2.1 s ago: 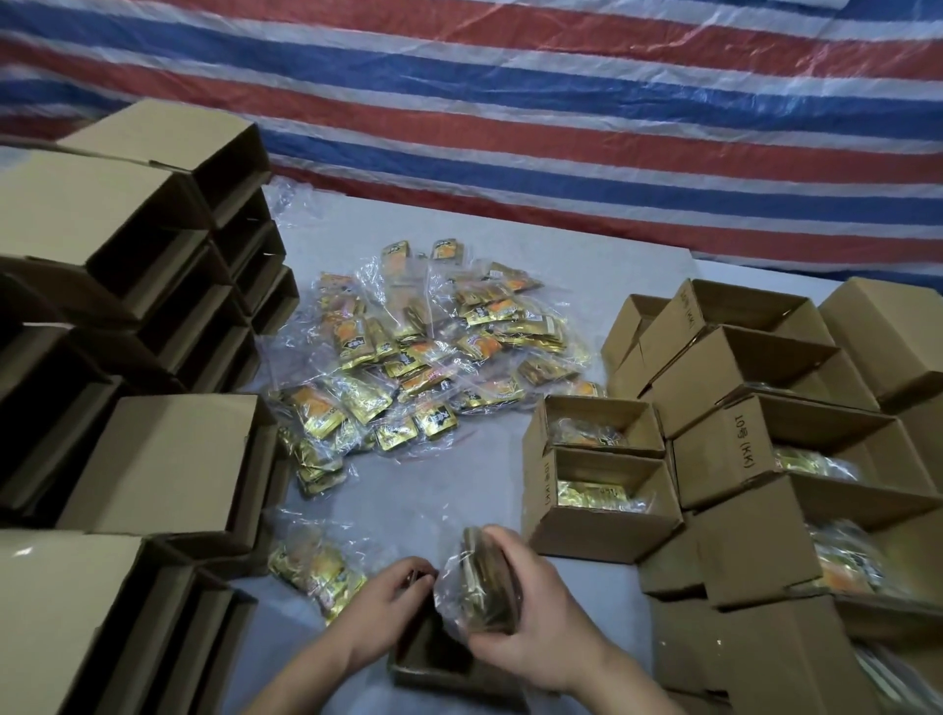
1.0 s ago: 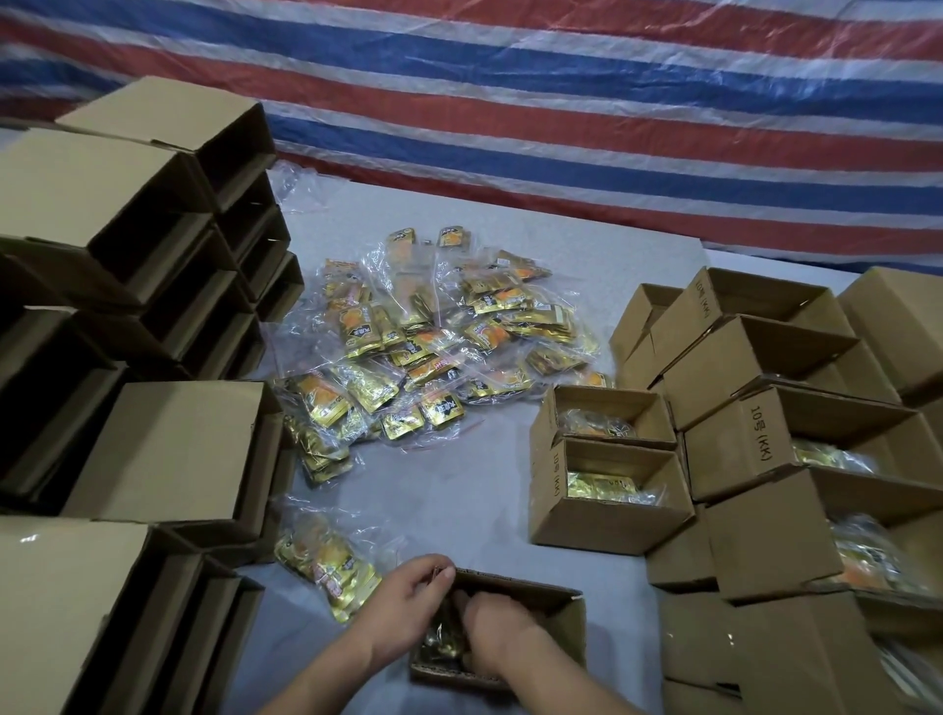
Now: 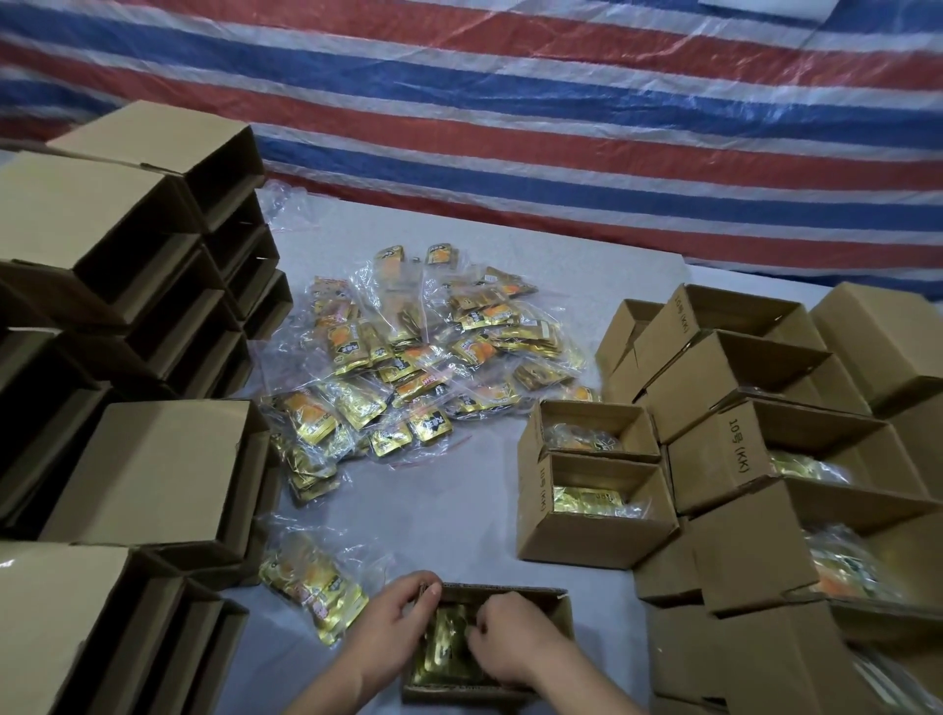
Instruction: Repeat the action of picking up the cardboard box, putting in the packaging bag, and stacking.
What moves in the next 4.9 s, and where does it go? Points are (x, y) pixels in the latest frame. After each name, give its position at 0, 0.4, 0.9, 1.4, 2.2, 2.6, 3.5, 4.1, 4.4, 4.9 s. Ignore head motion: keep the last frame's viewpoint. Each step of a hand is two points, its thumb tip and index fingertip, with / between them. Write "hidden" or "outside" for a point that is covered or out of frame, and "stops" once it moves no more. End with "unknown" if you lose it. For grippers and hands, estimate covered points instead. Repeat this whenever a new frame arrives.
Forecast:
small open cardboard box: (486, 644) (495, 642) (488, 633) (488, 633) (488, 633) (488, 633) (492, 648) (493, 648) (496, 650) (511, 645)
clear bag of gold snack packets: (449, 646) (447, 649) (472, 643) (472, 643) (472, 643) (472, 643) hidden hidden hidden hidden
clear bag of gold snack packets: (314, 582) (314, 582) (314, 582) (325, 592) (505, 423) (561, 470) (469, 658) (469, 647) (484, 638) (503, 643)
left hand: (437, 588)/(444, 598) (441, 588)/(447, 595) (419, 534)/(421, 555) (321, 589)/(351, 519) (526, 453)/(532, 437) (589, 468)/(581, 443) (446, 597)/(452, 604) (442, 592)/(448, 602) (444, 592)/(451, 597) (457, 582)/(465, 589)
right hand: (468, 622)/(481, 639) (448, 628)/(445, 616) (484, 567)/(484, 568) (494, 563)/(493, 578) (520, 491)/(511, 447) (561, 503)/(528, 445) (472, 686)/(450, 656) (478, 654)/(485, 654) (468, 641)/(465, 652) (549, 597)/(576, 547)

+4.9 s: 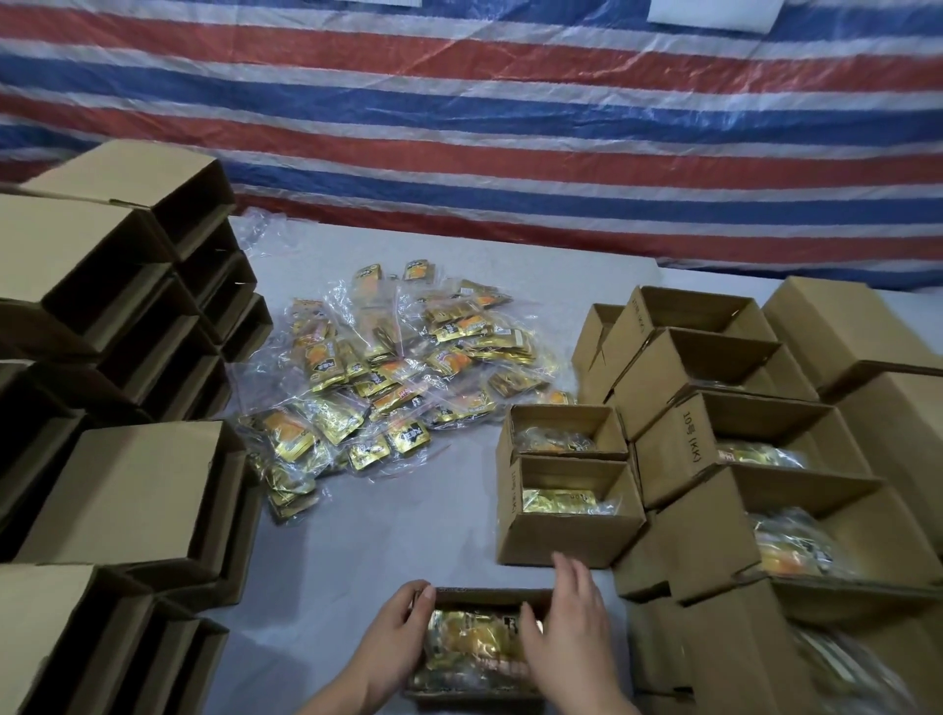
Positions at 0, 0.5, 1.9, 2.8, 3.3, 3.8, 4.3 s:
small open cardboard box: (480, 646) (548, 618) (555, 548) (588, 555) stops
small open cardboard box: (52, 638) (52, 638) (52, 638) (52, 638) outside (84, 647) (412, 572)
left hand: (430, 588)/(438, 594) (500, 561)/(475, 543) (520, 489)/(499, 483) (172, 512)/(171, 467) outside outside/(0, 678) (356, 520)/(361, 522)
right hand: (520, 597)/(546, 547) (592, 584)/(629, 550) (597, 519)/(637, 492) (338, 481)/(321, 459) (106, 598)/(15, 565) (180, 548)/(121, 519) (456, 516)/(468, 519)

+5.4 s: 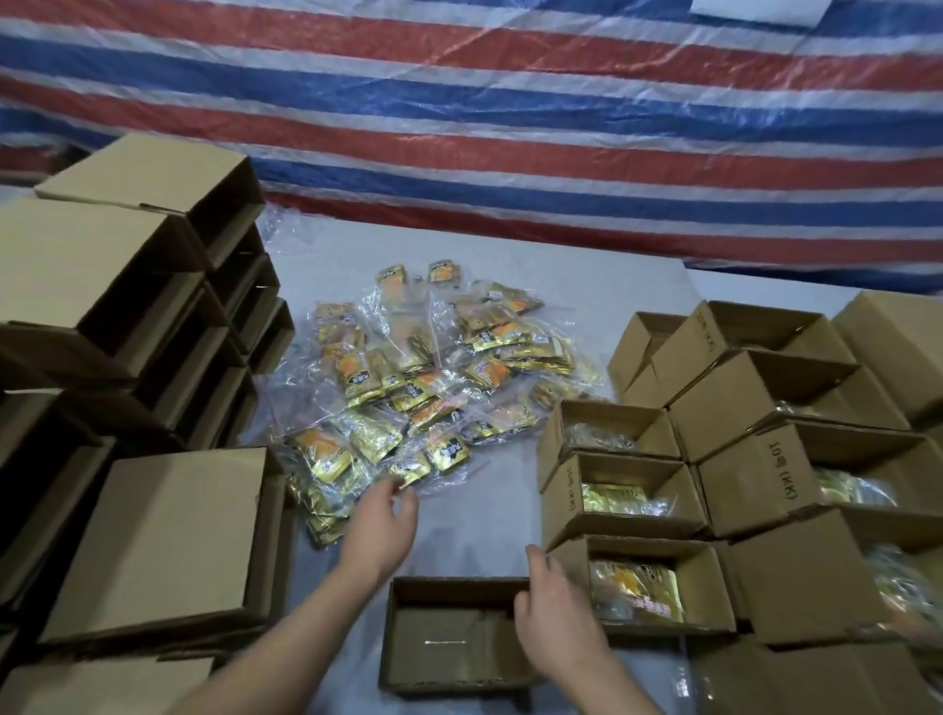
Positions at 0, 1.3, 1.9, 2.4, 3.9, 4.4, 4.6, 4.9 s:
clear bag of gold snack packets: (371, 433) (451, 403) (547, 531) (433, 640) (452, 645) stops
clear bag of gold snack packets: (357, 374) (357, 374) (357, 374) (357, 374) (357, 374) (358, 360) stops
left hand: (410, 484)/(410, 481) (475, 415)/(451, 389) (499, 443)/(504, 449) (411, 586)/(425, 600) (386, 478)/(377, 477) (381, 364)/(331, 354) (386, 375)/(339, 371) (377, 373)/(356, 380)
right hand: (520, 580)/(520, 541) (476, 460)/(505, 435) (521, 496)/(516, 467) (441, 667)/(430, 644) (490, 558)/(491, 553) (489, 526)/(495, 512) (487, 520)/(493, 506) (487, 510)/(489, 505)

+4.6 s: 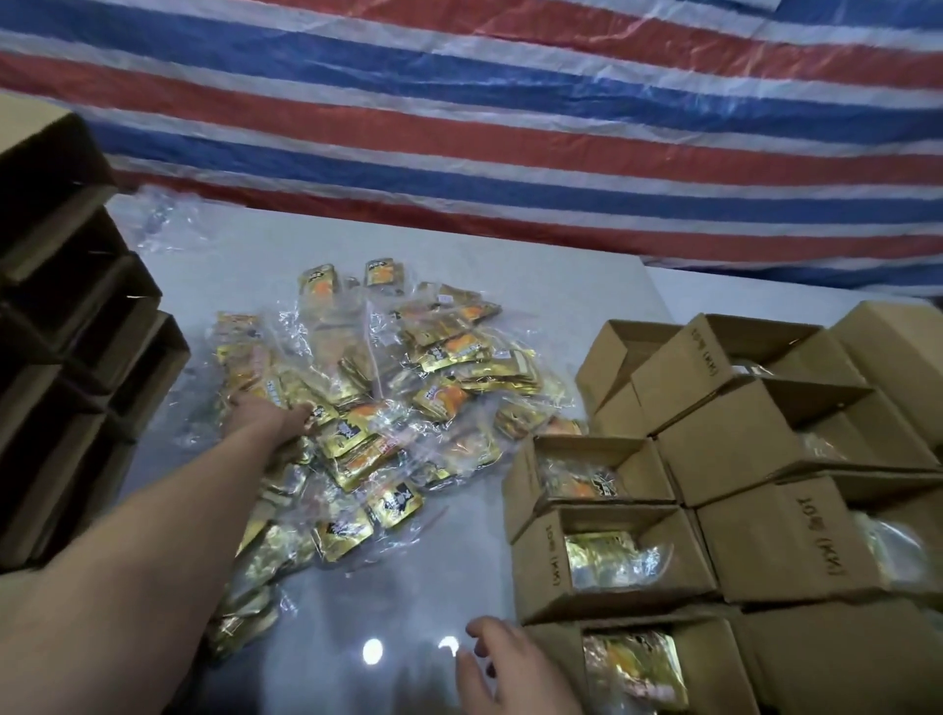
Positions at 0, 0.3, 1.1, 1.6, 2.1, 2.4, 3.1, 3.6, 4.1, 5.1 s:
clear bag of gold snack packets: (273, 391) (263, 389) (502, 516) (606, 602) outside outside outside outside stops
left hand: (310, 409)/(247, 407) (297, 410)/(268, 421) (547, 550)/(506, 435) (561, 643)/(538, 568) outside outside outside outside outside outside/(559, 699)
right hand: (450, 629)/(457, 598) (450, 619)/(452, 602) (516, 485)/(412, 477) (608, 562)/(548, 550) outside outside outside outside outside outside/(763, 686)

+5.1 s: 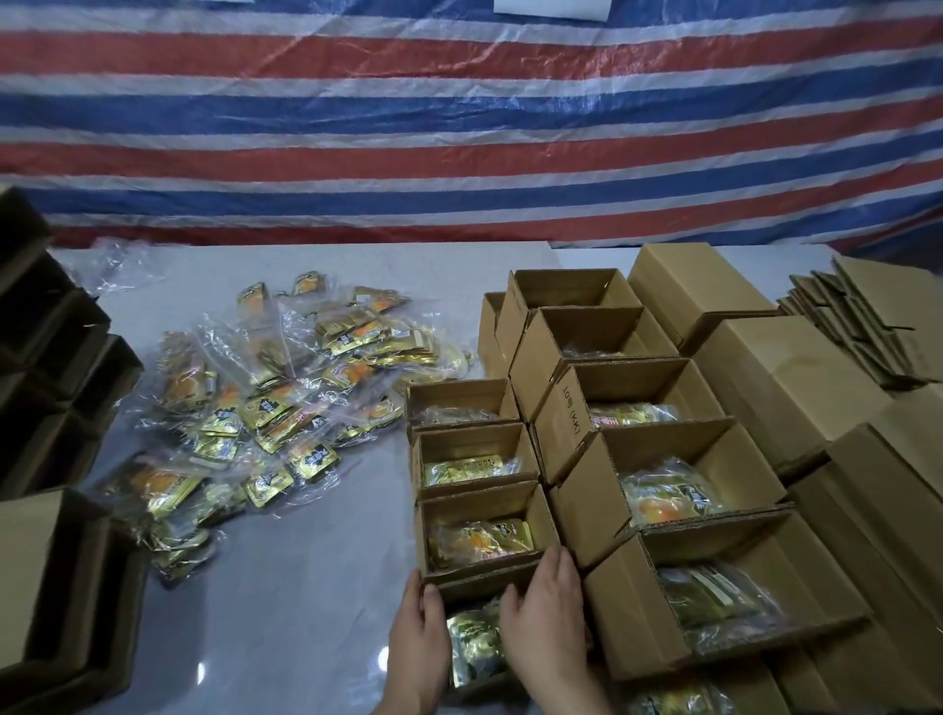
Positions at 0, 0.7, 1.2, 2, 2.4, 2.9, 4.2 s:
small open cardboard box: (483, 631) (486, 606) (520, 608) stops
small open cardboard box: outside outside outside outside outside outside (294, 628)
left hand: (425, 584)/(417, 566) (435, 568)/(427, 558) (279, 496)/(290, 497) outside outside outside (238, 501)/(237, 522)
right hand: (510, 573)/(559, 531) (495, 574)/(529, 528) (396, 501)/(396, 483) outside outside (105, 404)/(59, 374) (363, 571)/(360, 558)

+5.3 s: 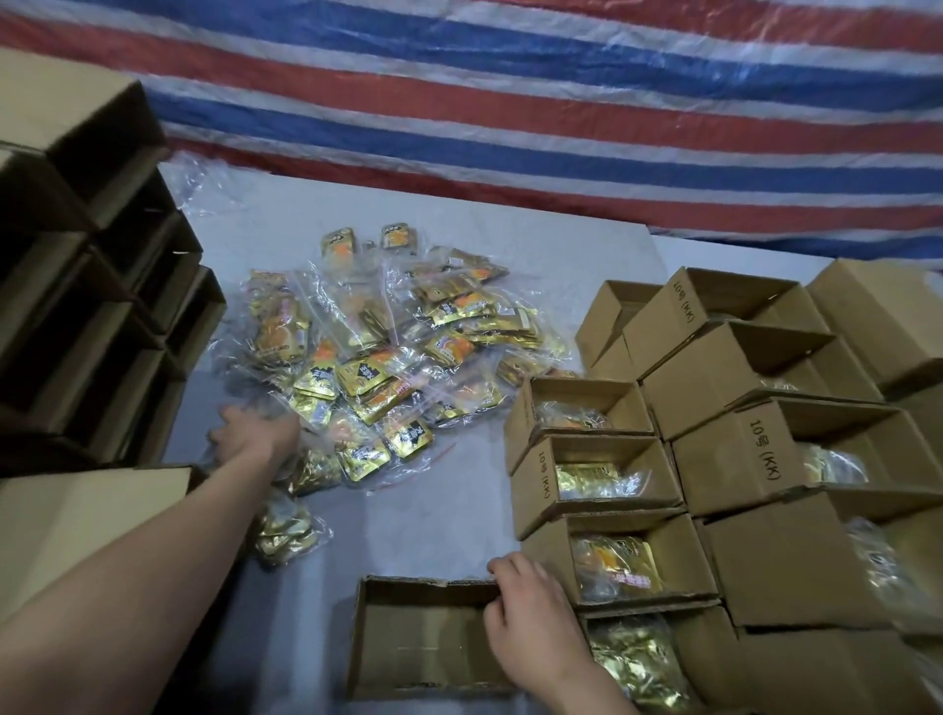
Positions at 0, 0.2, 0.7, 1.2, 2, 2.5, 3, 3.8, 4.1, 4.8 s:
small open cardboard box: (435, 638) (433, 642) (453, 681) (453, 681) (435, 660) (453, 657) (454, 663) (456, 672) (452, 657) (450, 645)
clear bag of gold snack packets: (262, 420) (256, 421) (456, 418) (541, 499) (411, 647) (417, 660) (418, 670) (437, 659) stops
clear bag of gold snack packets: (287, 531) (287, 531) (287, 531) (287, 531) (287, 531) (287, 531) (287, 531) (287, 531) (287, 531) (254, 490)
left hand: (285, 418)/(231, 421) (280, 406)/(227, 418) (437, 427)/(410, 393) (512, 516)/(511, 456) (364, 578)/(381, 598) (386, 595)/(399, 599) (387, 595)/(399, 601) (391, 599)/(405, 598) (368, 554)/(379, 566) (305, 518)/(256, 487)
right hand: (492, 589)/(479, 559) (487, 591)/(479, 560) (489, 403)/(432, 416) (516, 449)/(480, 464) (429, 671)/(423, 665) (436, 671)/(427, 629) (425, 659)/(443, 663) (458, 576)/(462, 601) (469, 567)/(473, 584) (470, 567)/(475, 583)

